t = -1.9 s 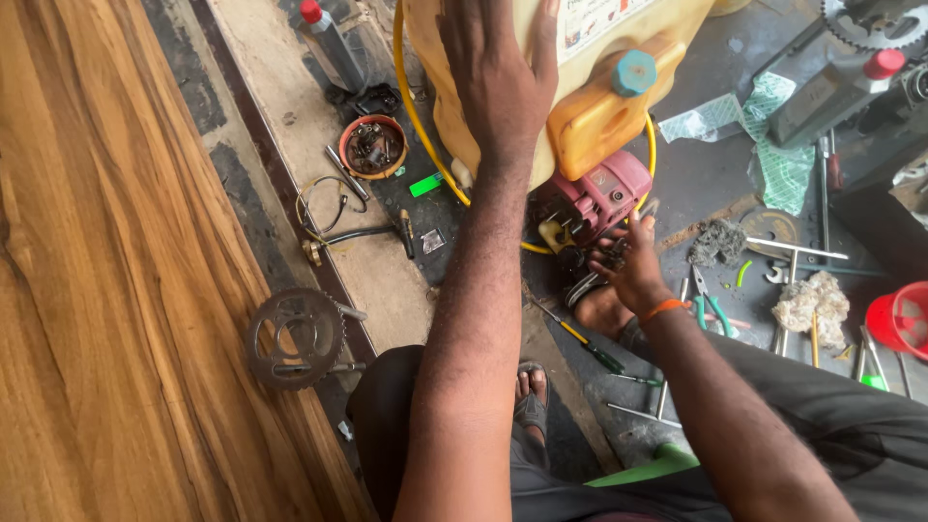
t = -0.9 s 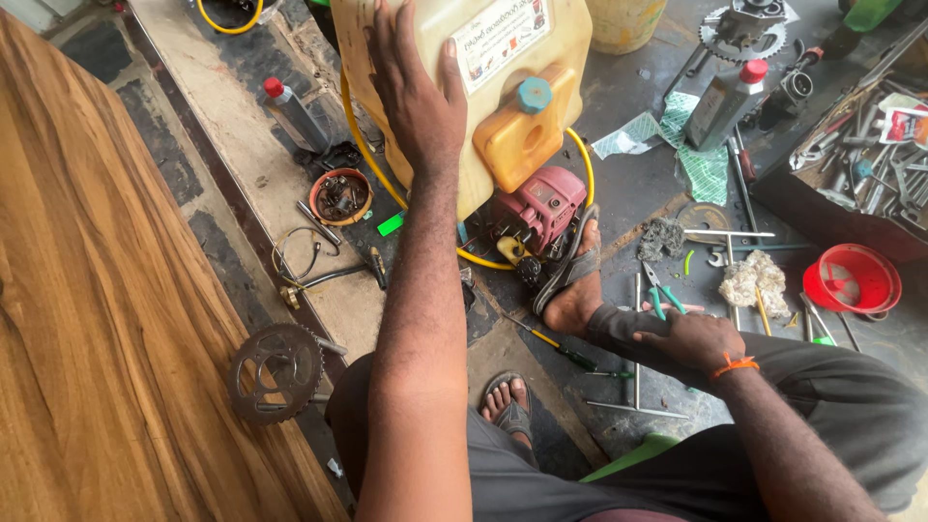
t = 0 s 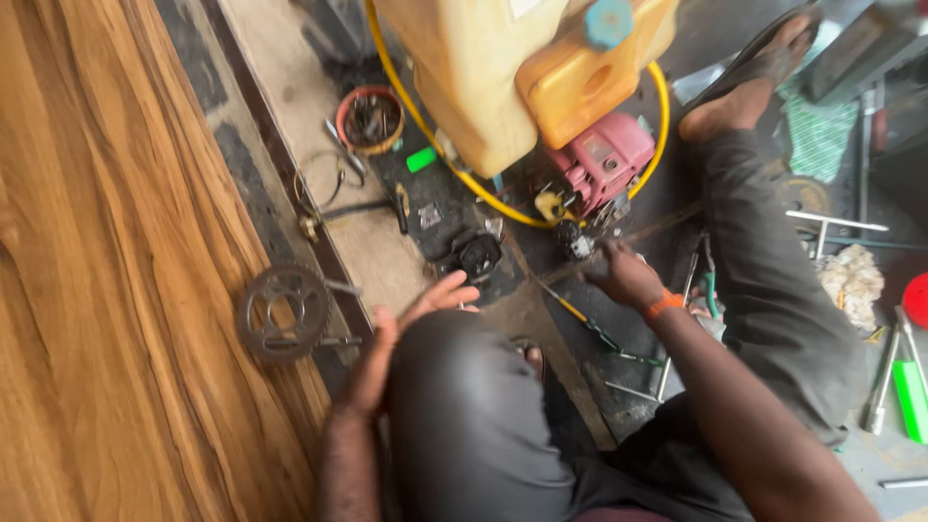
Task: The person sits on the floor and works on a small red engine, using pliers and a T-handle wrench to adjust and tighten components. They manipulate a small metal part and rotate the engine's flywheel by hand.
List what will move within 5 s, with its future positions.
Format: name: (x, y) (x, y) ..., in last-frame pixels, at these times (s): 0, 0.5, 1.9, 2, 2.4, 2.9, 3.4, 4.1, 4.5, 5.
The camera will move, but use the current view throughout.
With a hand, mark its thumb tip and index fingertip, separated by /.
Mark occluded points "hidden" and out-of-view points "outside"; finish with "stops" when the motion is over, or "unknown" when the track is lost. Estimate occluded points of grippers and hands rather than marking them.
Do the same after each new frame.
small metal carburetor: (579, 245) (564, 252) (521, 204) (526, 203) (532, 196) (534, 193) (540, 194) stops
left hand: (370, 309)/(457, 279) (500, 242)/(478, 213) (504, 189)/(519, 189) (507, 187)/(523, 187) (511, 184)/(527, 181) (512, 183)/(526, 179) (519, 185)/(527, 181) (525, 165)/(538, 180) stops
right hand: (580, 280)/(603, 243) (552, 265)/(576, 252) (557, 222)/(558, 213) (557, 221)/(558, 213) (557, 218)/(559, 210) stops

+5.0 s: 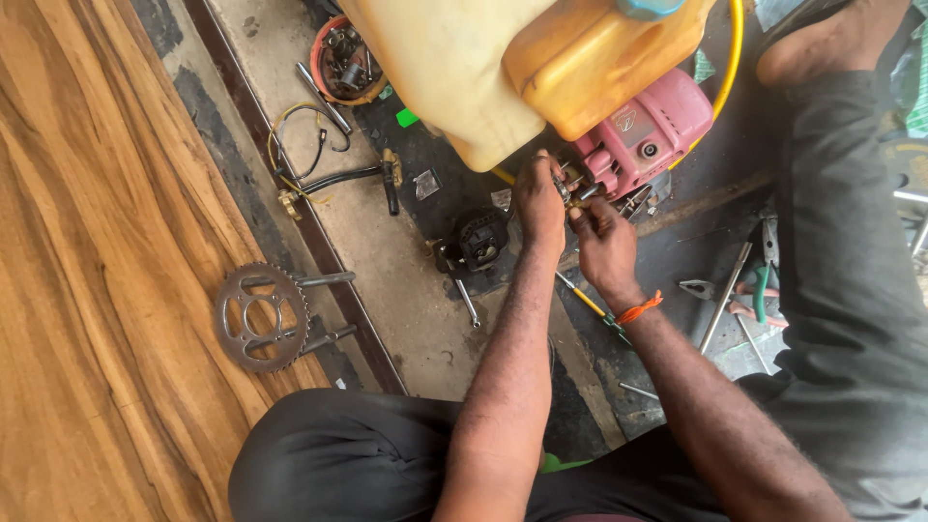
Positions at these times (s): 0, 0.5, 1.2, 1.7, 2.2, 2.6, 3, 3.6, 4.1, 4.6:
left hand: (541, 153)/(555, 170) (541, 153)/(556, 174) (523, 160)/(538, 175) (526, 157)/(541, 170) (526, 154)/(540, 166) (528, 153)/(543, 167) (528, 155)/(543, 168) (524, 155)/(546, 165) (541, 179)/(552, 173) (534, 184)/(544, 176)

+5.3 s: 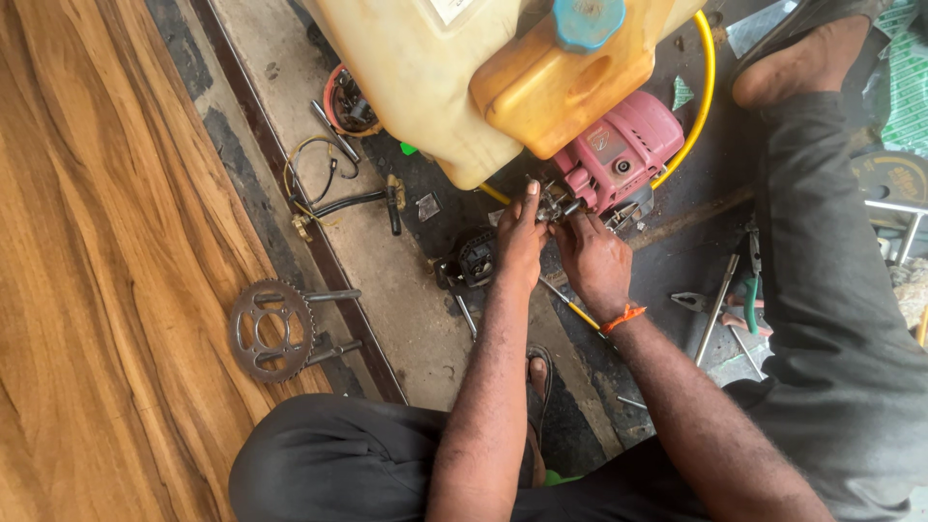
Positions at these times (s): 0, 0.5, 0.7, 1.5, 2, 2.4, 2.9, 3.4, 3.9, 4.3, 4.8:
left hand: (531, 184)/(541, 187) (530, 185)/(540, 185) (529, 183)/(539, 185) (529, 179)/(539, 181) (560, 196)/(555, 184) (560, 193)/(556, 187) (564, 187)/(562, 191) (563, 188)/(565, 194) (534, 192)/(543, 187) (543, 198)/(552, 195) (549, 192)/(552, 192)

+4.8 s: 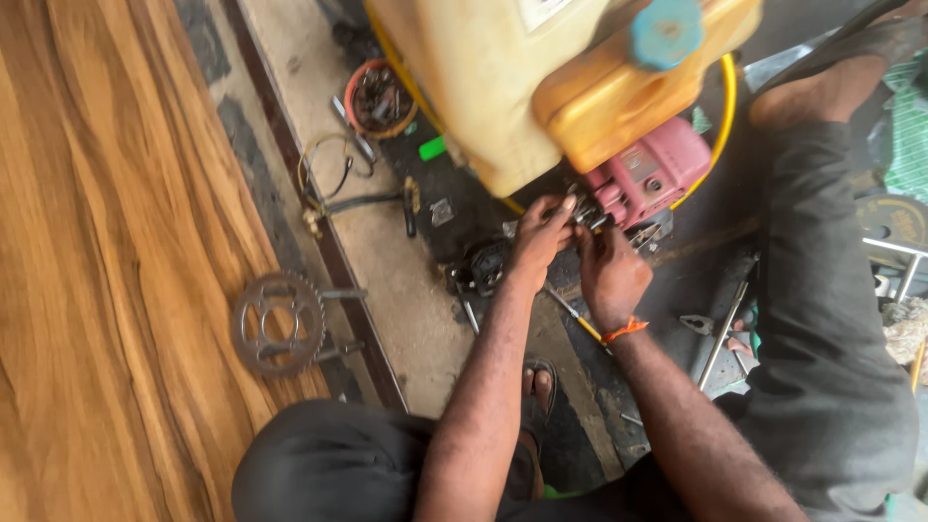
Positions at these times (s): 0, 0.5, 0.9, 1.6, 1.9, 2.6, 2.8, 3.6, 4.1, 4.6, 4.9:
left hand: (570, 200)/(571, 200) (570, 201)/(577, 198) (574, 206)/(576, 197) (587, 192)/(581, 193) (584, 190)/(582, 188) (571, 183)/(573, 191) (569, 188)/(581, 195) (578, 194)/(577, 196) (567, 190)/(545, 187) (578, 193)/(576, 191) (576, 192)/(574, 185)
right hand: (581, 229)/(598, 230) (585, 226)/(599, 234) (585, 222)/(600, 231) (576, 225)/(596, 232) (580, 223)/(594, 229) (573, 228)/(589, 231) (567, 234)/(582, 234) (562, 240)/(581, 232) (572, 240)/(585, 232) stops

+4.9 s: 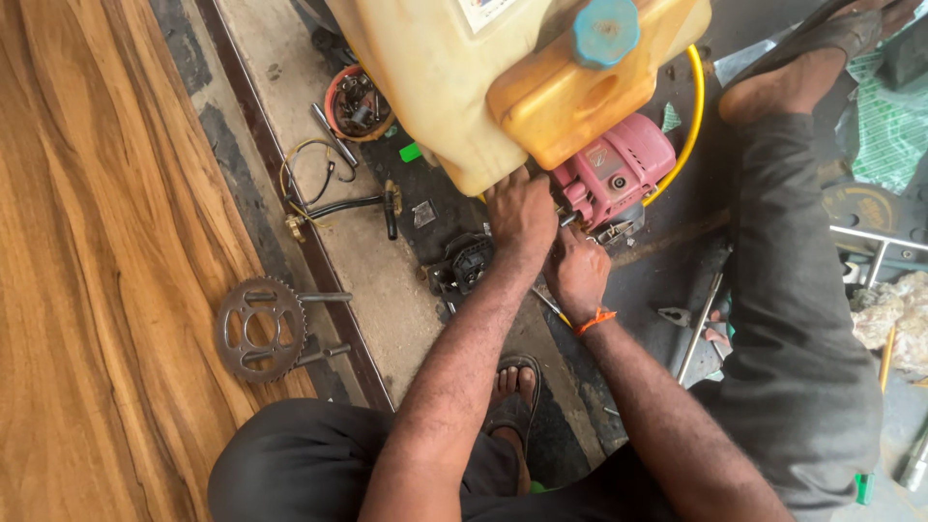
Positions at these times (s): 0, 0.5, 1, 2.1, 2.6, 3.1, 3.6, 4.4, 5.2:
left hand: (544, 196)/(542, 190) (565, 210)/(557, 204) (565, 210)/(559, 204) (557, 210)/(550, 200) (545, 207)/(551, 203) (551, 205)/(553, 198) (545, 206)/(550, 197) (534, 203)/(536, 209) (555, 214)/(553, 204)
right hand: (546, 248)/(556, 239) (547, 251)/(557, 236) (547, 248)/(559, 232) (548, 238)/(562, 232) (548, 234)/(564, 236) (548, 231)/(566, 236) (541, 250)/(558, 232) (770, 492)/(803, 488) (814, 456)/(844, 460)

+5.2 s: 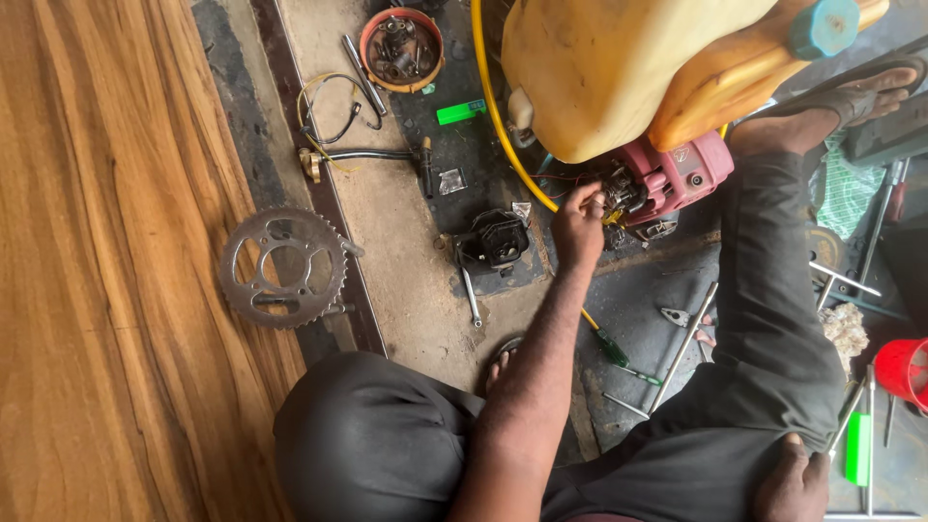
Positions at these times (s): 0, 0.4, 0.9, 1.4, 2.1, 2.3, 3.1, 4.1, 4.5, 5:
small metal carburetor: (616, 196) (619, 193) (616, 191) (614, 188) (583, 186) (589, 185) (597, 194) (608, 190) stops
green-handled pliers: (728, 312) (728, 312) (728, 312) (728, 312) (728, 312) (728, 312) hidden (634, 244) (630, 230) (628, 234)
left hand: (601, 196)/(598, 185) (601, 191)/(599, 187) (599, 184)/(594, 181) (594, 185)/(593, 185) (583, 193)/(570, 187) (573, 174)/(569, 177) (576, 184)/(571, 189) (592, 179)/(588, 178) stops
right hand: (795, 438)/(808, 443) (804, 446)/(822, 432) (800, 441)/(793, 457) (811, 442)/(813, 434) (726, 442)/(738, 412) (738, 429)/(735, 420) (731, 321)/(743, 310) (624, 243)/(620, 271) (623, 232)/(618, 262) (619, 237)/(610, 261)

